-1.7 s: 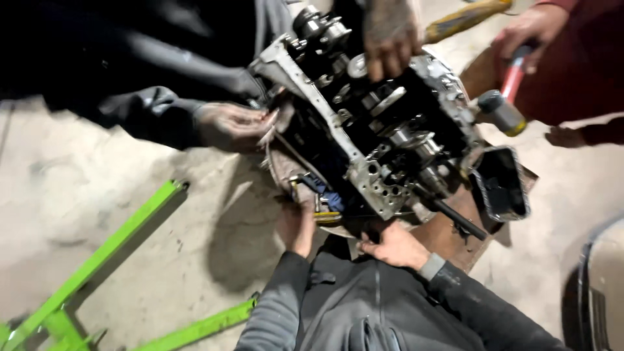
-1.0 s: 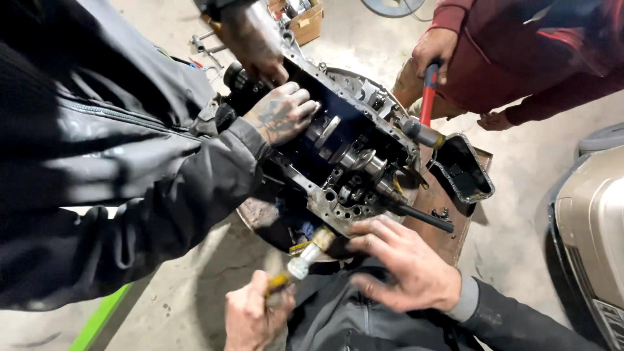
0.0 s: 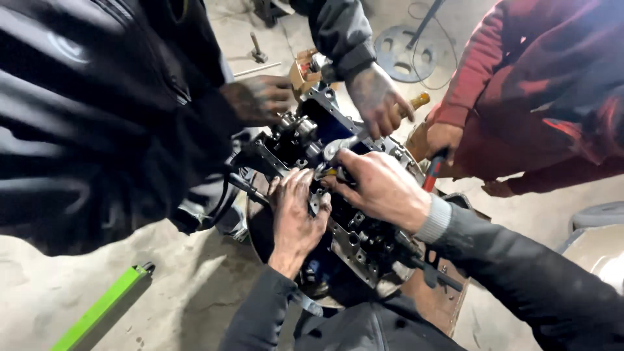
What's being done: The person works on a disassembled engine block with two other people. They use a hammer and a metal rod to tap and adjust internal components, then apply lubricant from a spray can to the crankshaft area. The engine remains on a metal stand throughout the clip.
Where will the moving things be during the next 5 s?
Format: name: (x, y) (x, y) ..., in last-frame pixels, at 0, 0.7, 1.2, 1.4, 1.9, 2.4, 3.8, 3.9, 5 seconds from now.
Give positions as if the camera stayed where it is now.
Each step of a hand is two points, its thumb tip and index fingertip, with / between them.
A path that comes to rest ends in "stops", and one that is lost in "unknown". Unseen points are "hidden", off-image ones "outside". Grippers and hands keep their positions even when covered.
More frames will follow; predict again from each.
yellow-handled ratchet wrench: (328, 173) (305, 171) (295, 157) (281, 180) (308, 158) (271, 173) (239, 161) (225, 193) hidden
left hand: (325, 200)/(312, 170) (304, 191)/(305, 164) (309, 184)/(308, 165) (306, 198)/(313, 173) (310, 173)/(316, 147) (302, 164)/(314, 158) (300, 177)/(302, 163) (296, 192)/(290, 177) (299, 238)/(313, 238)
right hand: (326, 184)/(343, 169) (310, 180)/(316, 158) (292, 156)/(282, 144) (288, 190)/(275, 178) (321, 184)/(323, 184) (298, 184)/(299, 175) (328, 156)/(327, 143) (317, 171)/(316, 154) (280, 199)/(273, 190)

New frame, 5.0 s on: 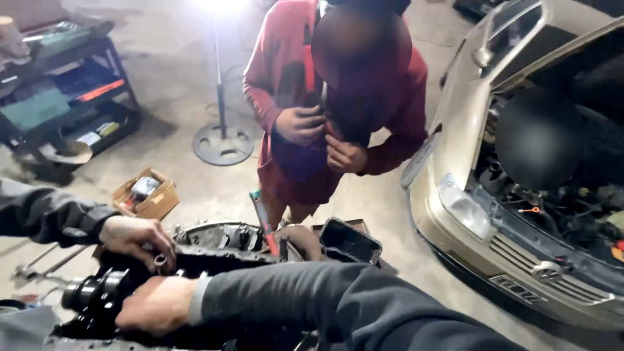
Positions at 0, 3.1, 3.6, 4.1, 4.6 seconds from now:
crankshaft with protruding metal rod: (112, 290) (112, 290) (112, 290) (112, 290) (224, 272)
dark connecting rod cap: hidden (220, 271) (320, 242) (324, 243) hidden
right hand: (145, 327)/(132, 324) (214, 293)/(207, 282) (303, 247)/(297, 237) (315, 251)/(313, 245) (314, 289)/(296, 280)

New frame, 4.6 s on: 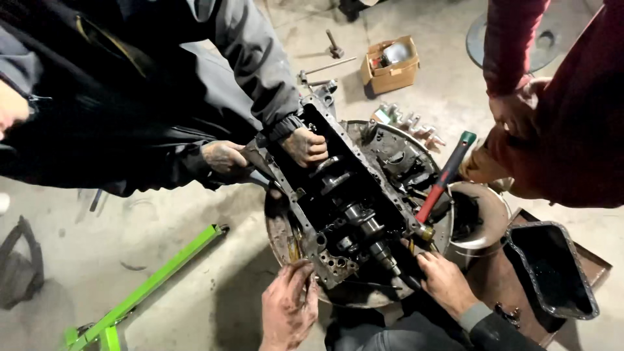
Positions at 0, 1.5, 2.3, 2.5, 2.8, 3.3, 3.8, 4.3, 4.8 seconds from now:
crankshaft with protruding metal rod: (351, 207) (362, 189) (377, 204) (366, 205) (368, 208) (373, 202) stops
left hand: (313, 279)/(310, 263) (310, 136)/(319, 136) (306, 181)/(328, 164) (305, 180)/(324, 167) (311, 154)/(329, 143) (309, 156)/(323, 149) (308, 154)/(320, 149) (305, 155)/(317, 149) (303, 154)/(315, 148)
right hand: (424, 279)/(417, 256) (402, 287)/(409, 291) (410, 298)/(411, 298) (413, 298)/(417, 294) (416, 303)/(423, 301) (423, 308)/(430, 307) stops

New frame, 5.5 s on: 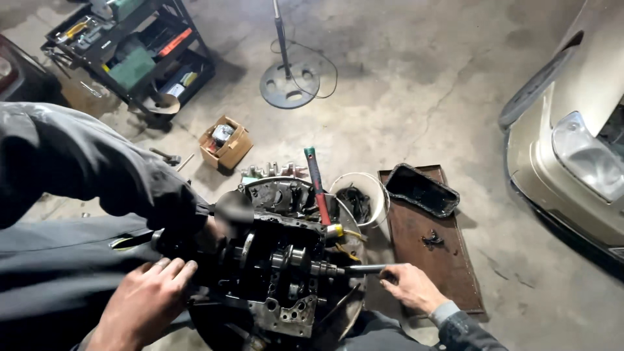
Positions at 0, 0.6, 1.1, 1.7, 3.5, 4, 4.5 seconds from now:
mallet with red and grey handle: (320, 195) (320, 195) (320, 195) (320, 195) hidden hidden outside
crankshaft with protruding metal rod: (273, 256) (285, 246) (283, 251) stops
left hand: (181, 296)/(195, 261) (208, 265)/(211, 245) (227, 248)/(237, 227) (220, 251)/(228, 235) outside outside outside
right hand: (383, 284)/(385, 278) (396, 271)/(397, 262) (405, 281)/(407, 274) (401, 278)/(404, 274) unknown

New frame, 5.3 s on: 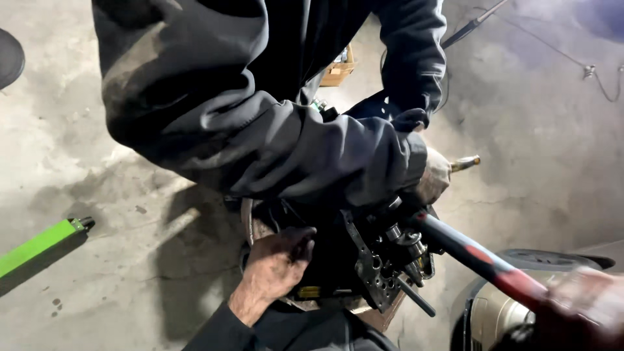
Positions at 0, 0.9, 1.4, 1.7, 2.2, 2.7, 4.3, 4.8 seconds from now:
mallet with red and grey handle: (497, 273) (430, 232) (443, 235) (456, 245) (466, 243) (489, 271) outside outside
left hand: (308, 247)/(311, 231) (302, 243)/(301, 234) (295, 252)/(298, 238) (294, 250)/(296, 238) (293, 248)/(293, 234) (290, 251)/(294, 238) (347, 158)/(338, 163) (342, 150)/(346, 148)
right hand: (600, 311)/(582, 303) (475, 227)/(444, 218) (512, 233)/(473, 218) (492, 263)/(442, 232) (522, 264)/(506, 246) outside/(592, 330) outside outside

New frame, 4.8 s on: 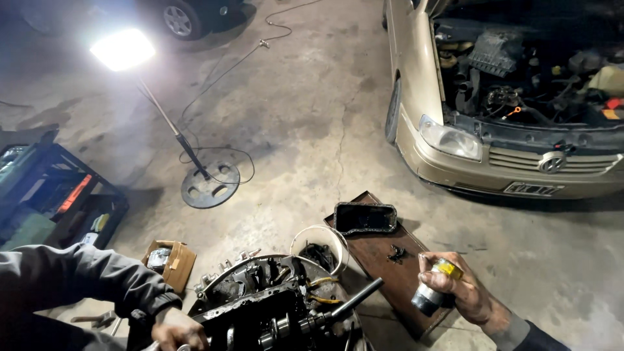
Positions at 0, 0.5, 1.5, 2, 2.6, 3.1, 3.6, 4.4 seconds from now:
mallet with red and grey handle: (435, 285) (426, 298) (445, 287) (451, 277) (451, 278) (447, 280) (443, 281) (437, 272)
left hand: outside/(177, 347) outside outside outside outside outside/(232, 336) outside/(229, 337) outside/(241, 338)
right hand: (428, 278)/(439, 280) (422, 295)/(423, 274) (435, 280)/(443, 288) (440, 270)/(451, 278) (436, 271)/(451, 281) (435, 274)/(446, 286) (432, 273)/(443, 284) (426, 264)/(438, 276)

